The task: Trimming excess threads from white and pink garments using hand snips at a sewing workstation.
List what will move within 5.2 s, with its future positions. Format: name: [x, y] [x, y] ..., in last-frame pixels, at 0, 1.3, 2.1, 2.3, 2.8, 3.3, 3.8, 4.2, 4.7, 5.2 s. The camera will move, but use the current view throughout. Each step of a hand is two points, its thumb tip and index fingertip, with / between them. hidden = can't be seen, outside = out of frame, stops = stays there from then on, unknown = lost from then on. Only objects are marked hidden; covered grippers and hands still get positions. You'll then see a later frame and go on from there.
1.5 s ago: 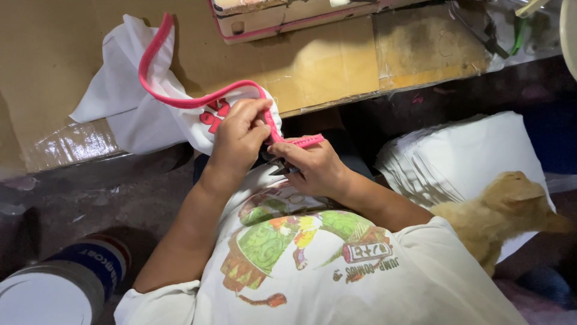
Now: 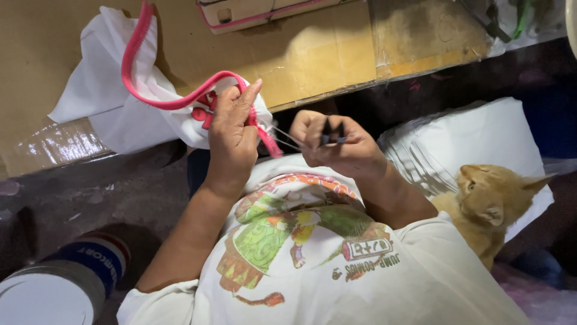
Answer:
white garment with pink trim: [153, 95] [152, 99] [125, 126] [126, 133] [143, 132] [155, 123] [138, 116] [132, 109] [139, 108] [139, 108]
blue thread snips with black blades: [333, 135] [451, 105] hidden hidden hidden hidden [253, 129] [250, 123] [252, 126] [269, 130]
left hand: [246, 128]/[260, 85] [237, 147]/[253, 122] [196, 151]/[203, 141] [205, 154]/[212, 145] [235, 175]/[217, 138] [247, 160]/[235, 119] [225, 126]/[208, 70] [227, 127]/[209, 69] [233, 130]/[229, 78] [237, 126]/[199, 67]
right hand: [320, 153]/[318, 153] [484, 91]/[513, 72] outside unknown

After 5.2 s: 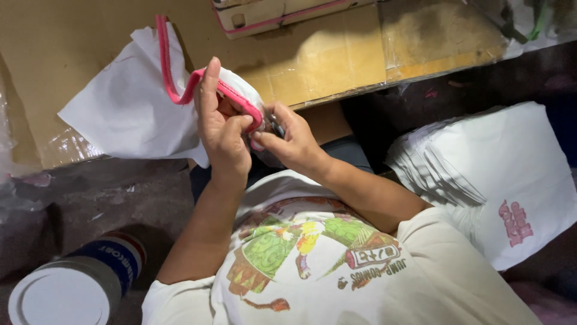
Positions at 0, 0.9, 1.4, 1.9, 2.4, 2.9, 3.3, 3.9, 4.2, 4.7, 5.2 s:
white garment with pink trim: [155, 104] [312, 137] [317, 137] [309, 145] stops
blue thread snips with black blades: [276, 127] [358, 113] [367, 117] [338, 134] [337, 134] [332, 135] [332, 136] [331, 134] [330, 135] [326, 137] [330, 131]
left hand: [245, 123]/[211, 66] [317, 128]/[320, 126] [314, 127]/[318, 128] [314, 133]/[315, 131] [315, 144]/[315, 143] [316, 135]/[314, 138] [317, 139]/[315, 142] [316, 137]/[312, 142] [317, 139]/[312, 142] [311, 139]/[304, 143] [311, 146]/[312, 138]
right hand: [254, 134]/[256, 117] [337, 119]/[342, 96] [349, 118]/[350, 101] [334, 136]/[327, 126] [333, 132]/[325, 127] [329, 138]/[324, 129] [332, 137]/[326, 128] [330, 136]/[323, 127] [328, 137]/[322, 127] [324, 139]/[318, 128] [325, 132]/[320, 123]

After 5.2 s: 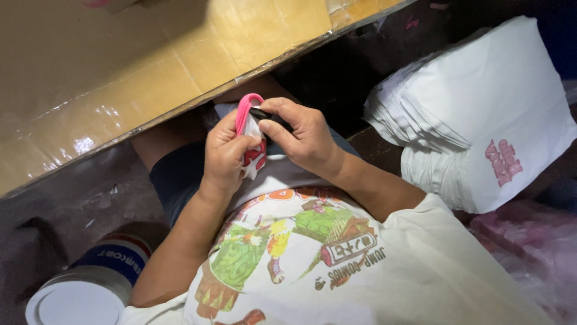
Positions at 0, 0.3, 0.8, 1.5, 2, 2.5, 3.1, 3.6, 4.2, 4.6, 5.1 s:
blue thread snips with black blades: [268, 117] [267, 123] [267, 115] [270, 125] [268, 124] [271, 117] [269, 124] [277, 103] [267, 123] stops
left hand: [256, 135]/[255, 125] [248, 123]/[249, 125] [251, 125]/[250, 130] [256, 129]/[254, 134] [254, 128]/[251, 135] [252, 125]/[250, 131] [255, 127]/[252, 132] [251, 121]/[252, 122] [250, 124]/[247, 128] [253, 128]/[248, 134] [255, 133]/[249, 139]
right hand: [261, 121]/[254, 110] [264, 126]/[256, 115] [264, 117]/[254, 108] [266, 127]/[257, 117] [264, 125]/[256, 117] [265, 118]/[258, 111] [266, 126]/[258, 118] [270, 105]/[263, 101] [264, 126]/[257, 118] [261, 127]/[254, 117] [262, 129]/[253, 120]

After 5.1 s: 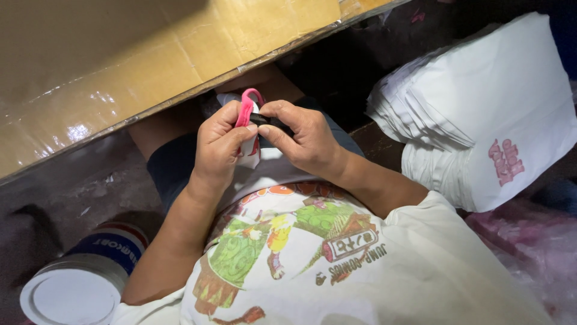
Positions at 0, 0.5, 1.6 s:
white garment with pink trim: [249, 128] [248, 126] [297, 120]
blue thread snips with black blades: [268, 121] [268, 121] [383, 83]
left hand: [256, 127]/[250, 134] [255, 125]/[248, 131] [278, 156]/[285, 146]
right hand: [264, 124]/[254, 114] [263, 123]/[256, 114] [338, 108]/[331, 92]

